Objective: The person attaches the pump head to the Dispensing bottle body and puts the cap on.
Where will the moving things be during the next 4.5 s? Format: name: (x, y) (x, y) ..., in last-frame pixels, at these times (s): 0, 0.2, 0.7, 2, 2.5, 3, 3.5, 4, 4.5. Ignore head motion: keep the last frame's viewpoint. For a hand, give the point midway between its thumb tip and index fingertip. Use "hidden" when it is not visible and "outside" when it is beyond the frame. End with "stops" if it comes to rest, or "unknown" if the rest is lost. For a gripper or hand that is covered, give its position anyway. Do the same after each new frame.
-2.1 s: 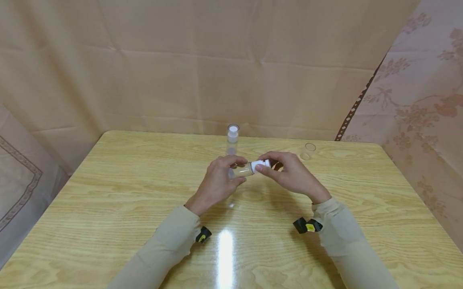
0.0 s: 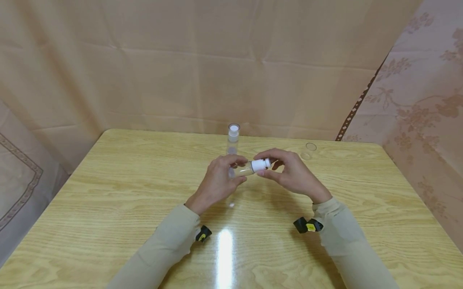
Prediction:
right hand: (257, 167) (257, 167) (258, 167) (305, 146) (309, 145) (305, 149) (306, 151) (308, 146) (307, 147)

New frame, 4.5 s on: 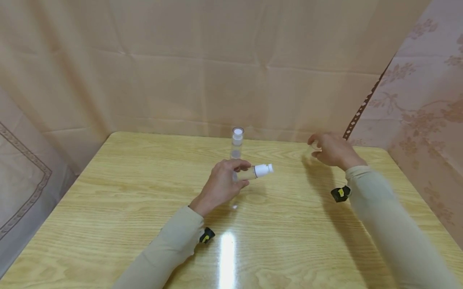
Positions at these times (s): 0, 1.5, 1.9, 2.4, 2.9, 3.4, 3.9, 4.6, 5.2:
clear plastic cap: (313, 149) (286, 166) (287, 165) (285, 166) (279, 168) (276, 169) (274, 169) (268, 172) (264, 172)
right hand: (310, 150) (289, 164) (289, 164) (287, 165) (281, 167) (278, 168) (276, 169) (269, 172) (266, 173)

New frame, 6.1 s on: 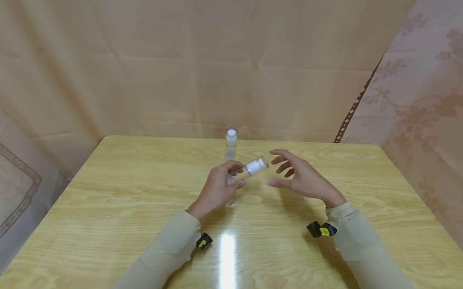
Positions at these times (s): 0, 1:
clear dispensing bottle body: (239, 175) (261, 155)
white pump head: (255, 166) (265, 142)
clear plastic cap: (258, 165) (266, 140)
left hand: (246, 175) (265, 154)
right hand: (269, 166) (279, 195)

